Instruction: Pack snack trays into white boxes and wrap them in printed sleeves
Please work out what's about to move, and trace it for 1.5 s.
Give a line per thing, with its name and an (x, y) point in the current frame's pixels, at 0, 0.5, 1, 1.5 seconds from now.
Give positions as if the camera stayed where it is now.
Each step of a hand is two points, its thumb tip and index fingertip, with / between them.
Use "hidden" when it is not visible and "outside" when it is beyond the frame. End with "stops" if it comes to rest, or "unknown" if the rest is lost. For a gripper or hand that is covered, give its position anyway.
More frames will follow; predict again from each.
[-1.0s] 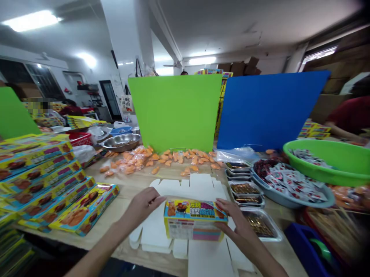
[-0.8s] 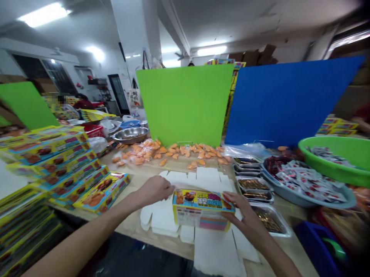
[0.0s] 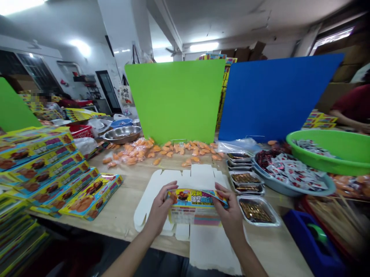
printed yellow and blue snack box: (197, 205) (196, 205) (201, 208) (215, 211)
left hand: (172, 196)/(175, 187) (175, 201)/(176, 198) (179, 211)/(183, 203) (193, 212)/(208, 210)
right hand: (216, 198)/(219, 194) (219, 205)/(213, 193) (224, 212)/(216, 202) (268, 215)/(259, 203)

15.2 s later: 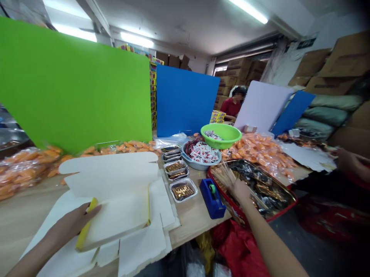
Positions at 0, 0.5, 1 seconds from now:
wrapped wooden chopsticks: hidden (237, 173) (238, 163)

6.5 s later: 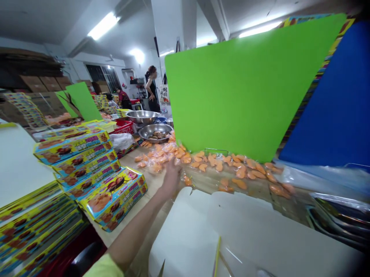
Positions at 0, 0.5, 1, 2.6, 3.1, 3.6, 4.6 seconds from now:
clear packet of orange snacks: hidden (170, 162) outside outside outside hidden hidden
left hand: (178, 174)/(179, 173) (178, 168)/(178, 169) outside outside/(231, 240) outside/(234, 249) outside/(231, 271) outside

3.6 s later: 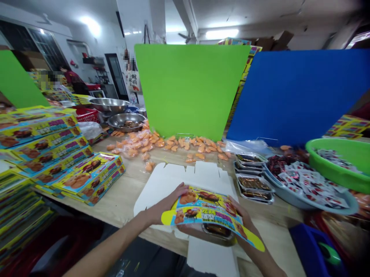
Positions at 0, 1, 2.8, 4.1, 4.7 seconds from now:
printed yellow and blue snack box: (205, 213) (206, 219) (202, 199) stops
left hand: (183, 222)/(188, 191) (181, 223)/(188, 199) (183, 186)/(183, 190) (174, 177)/(168, 188) (179, 184)/(184, 180)
right hand: (229, 219)/(232, 202) (230, 226)/(229, 204) (235, 187)/(227, 191) (225, 205)/(226, 191) (225, 195)/(226, 196)

